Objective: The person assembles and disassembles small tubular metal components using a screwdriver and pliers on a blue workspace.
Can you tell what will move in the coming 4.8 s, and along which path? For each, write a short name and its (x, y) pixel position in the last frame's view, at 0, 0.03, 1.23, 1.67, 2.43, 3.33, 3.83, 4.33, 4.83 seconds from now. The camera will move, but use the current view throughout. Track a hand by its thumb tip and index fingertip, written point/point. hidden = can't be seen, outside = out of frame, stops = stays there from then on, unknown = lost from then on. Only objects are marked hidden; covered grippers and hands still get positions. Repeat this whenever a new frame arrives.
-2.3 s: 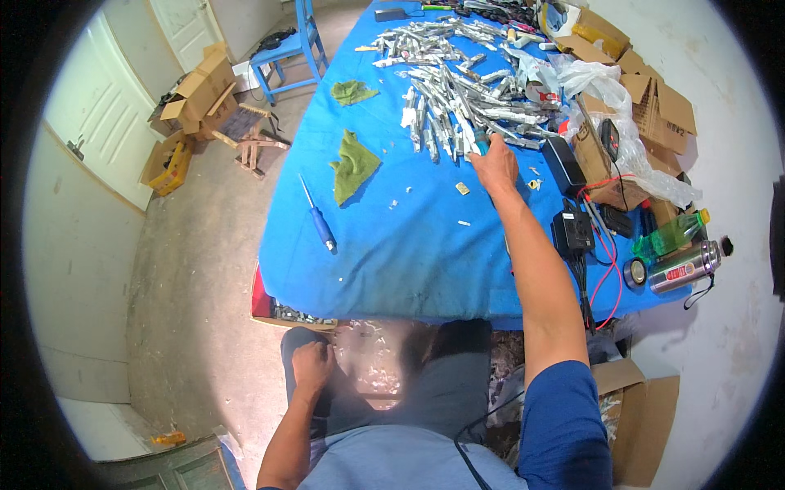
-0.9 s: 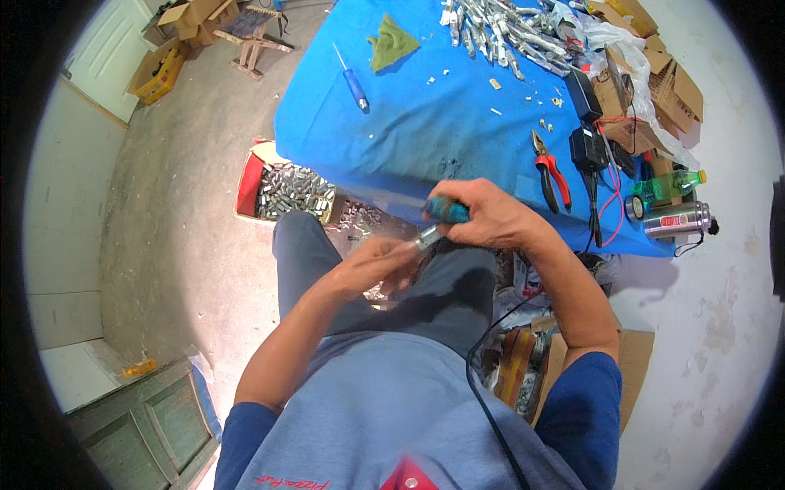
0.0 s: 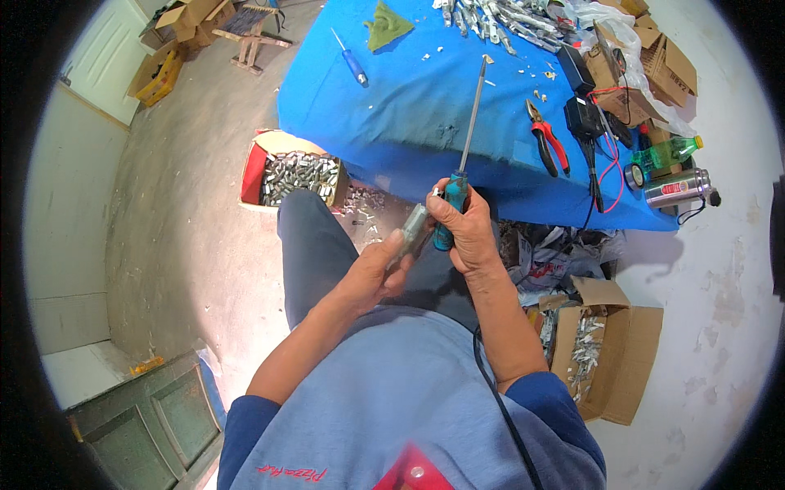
long screwdriver with teal handle: (464, 160) (463, 163) (482, 211) (482, 227) (458, 211) (466, 207) (470, 316) (471, 326) (474, 328)
tubular white and silver component: (408, 234) (408, 237) (419, 275) (412, 265) (413, 274) (411, 273) (401, 264) stops
left hand: (394, 230)/(406, 267) (393, 232)/(405, 268) (405, 275)/(416, 304) (404, 274)/(409, 297) (421, 290)/(411, 299) (418, 290)/(415, 290) (407, 281)/(405, 280) stops
right hand: (433, 200)/(439, 190) (432, 203)/(437, 193) (451, 245)/(450, 238) (466, 258)/(466, 244) (437, 243)/(442, 236) (448, 242)/(444, 224) (488, 351)/(492, 323) (496, 361)/(494, 336) (503, 363)/(497, 341)

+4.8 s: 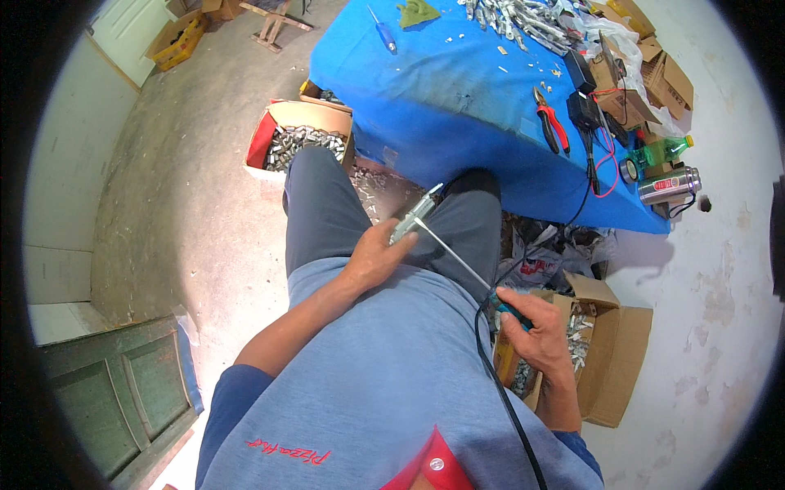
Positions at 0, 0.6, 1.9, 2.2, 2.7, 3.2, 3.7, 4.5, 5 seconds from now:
long screwdriver with teal handle: (478, 278) (482, 282) (460, 275) (491, 199) (491, 151) (496, 136) (503, 129) (492, 143) (502, 128)
tubular white and silver component: (412, 219) (414, 225) (396, 210) (426, 133) (426, 112) (430, 105) stops
left hand: (414, 236)/(408, 235) (416, 242)/(406, 241) (402, 225)/(394, 235) (434, 145)/(423, 164) (431, 121)/(422, 138) (436, 114)/(424, 133) (435, 116)/(421, 139) stops
right hand: (507, 317)/(501, 293) (510, 318)/(505, 292) (482, 304)/(477, 281) (520, 226)/(508, 210) (514, 181)/(510, 160) (525, 166)/(518, 147) (531, 156)/(521, 134) (517, 161)/(506, 150) (530, 154)/(521, 135)

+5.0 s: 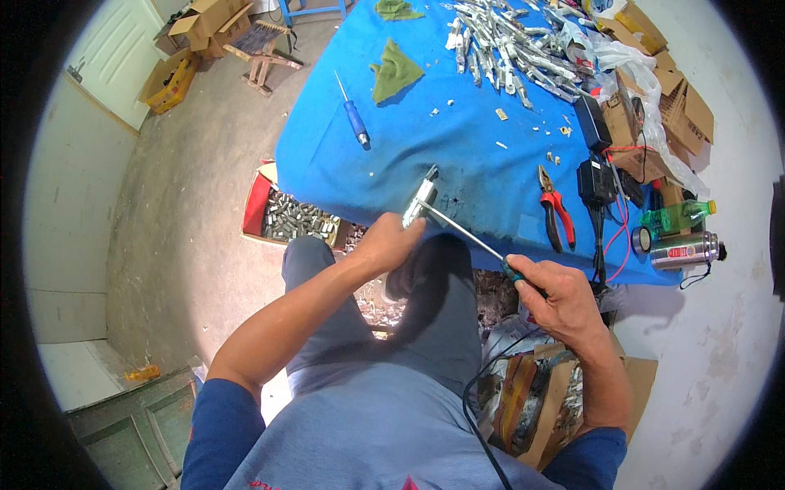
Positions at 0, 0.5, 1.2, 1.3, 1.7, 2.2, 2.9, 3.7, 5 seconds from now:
long screwdriver with teal handle: (493, 252) (469, 267) (482, 261) (484, 264) (486, 259) (486, 255) (477, 263) (474, 256) (462, 259)
right hand: (523, 285)/(515, 261) (489, 293)/(480, 277) (507, 295)/(503, 272) (511, 296)/(507, 273) (513, 294)/(510, 266) (513, 288)/(508, 263) (497, 288)/(489, 271) (500, 291)/(489, 264) (476, 284)/(477, 261)

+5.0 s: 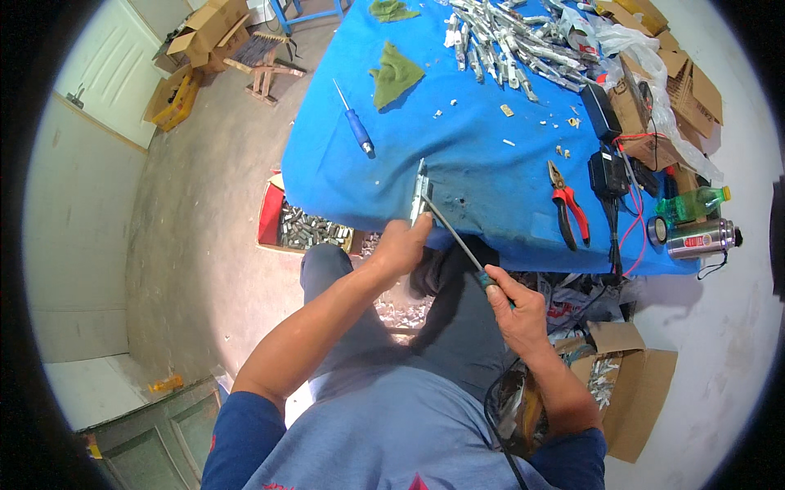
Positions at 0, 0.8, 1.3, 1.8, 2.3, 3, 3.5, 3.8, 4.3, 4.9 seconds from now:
long screwdriver with teal handle: (475, 262) (515, 220) (464, 200) (421, 200) (419, 158) (433, 159) (401, 207) (434, 179) (447, 158) (446, 162)
tubular white and silver component: (420, 197) (418, 195) (403, 215) (404, 243) (429, 205) (407, 205) (405, 197) (424, 195) (434, 187) (440, 187)
left hand: (428, 212)/(417, 245) (421, 202)/(408, 241) (391, 213)/(395, 251) (395, 234)/(405, 279) (399, 213)/(410, 252) (389, 181)/(373, 188) (399, 180)/(382, 193) (397, 175)/(376, 192) (393, 172)/(375, 185) (407, 180)/(390, 180)
right hand: (490, 287)/(490, 263) (527, 254)/(528, 229) (465, 228)/(459, 215) (411, 237)/(419, 219) (434, 200)/(427, 171) (449, 199)/(456, 166) (412, 244)/(431, 219) (454, 212)/(458, 195) (477, 191)/(474, 192) (476, 191)/(477, 194)

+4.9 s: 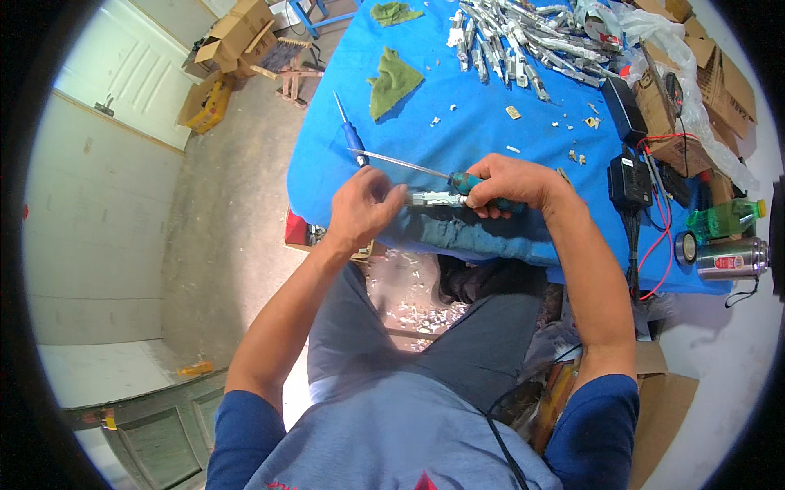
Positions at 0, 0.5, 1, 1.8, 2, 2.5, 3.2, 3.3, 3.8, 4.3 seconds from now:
long screwdriver with teal handle: (439, 174) (449, 145) (476, 145) (449, 149) (444, 148) (541, 222) (510, 248) (509, 246) (496, 239) (510, 252)
left hand: (403, 192)/(387, 191) (416, 194)/(394, 198) (418, 186)/(393, 197) (414, 191)/(392, 200) (424, 210)/(400, 208) (427, 219)/(404, 211) (425, 222)/(405, 216) stops
right hand: (471, 204)/(475, 207) (464, 176)/(469, 182) (476, 187)/(479, 168) (462, 184)/(468, 163) (459, 185)/(464, 162) (564, 265)/(559, 232) (544, 290)/(537, 259) (544, 288)/(534, 258) (534, 284)/(517, 251) (539, 282)/(530, 261)

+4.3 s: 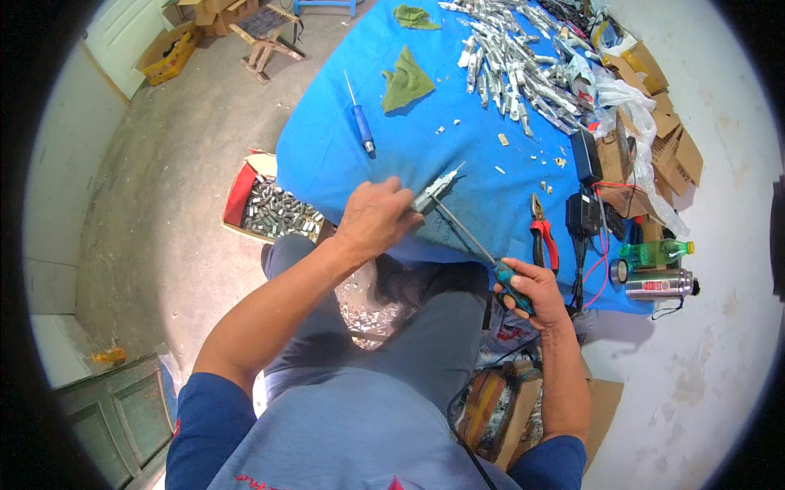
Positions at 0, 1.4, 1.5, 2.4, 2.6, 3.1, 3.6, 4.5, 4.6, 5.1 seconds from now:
long screwdriver with teal handle: (487, 255) (493, 255) (488, 256) (456, 213) (461, 223) (434, 235) (470, 159) (469, 289) (471, 288) (468, 282)
tubular white and silver component: (430, 192) (431, 195) (432, 193) (421, 227) (421, 245) (426, 285) (426, 233) (407, 214) stops
left hand: (418, 218)/(400, 209) (419, 222)/(399, 216) (418, 224)/(399, 216) (414, 267)/(394, 265) (423, 305)/(400, 295) (386, 248)/(376, 254) (421, 255)/(398, 251) (408, 233)/(386, 244) stops
right hand: (513, 281)/(501, 264) (514, 287)/(511, 265) (510, 289)/(506, 268) (420, 249)/(424, 235) (428, 261)/(429, 246) (450, 289)/(436, 278) (464, 191)/(463, 197) (491, 328)/(489, 301) (494, 327)/(491, 300) (494, 317)/(486, 293)

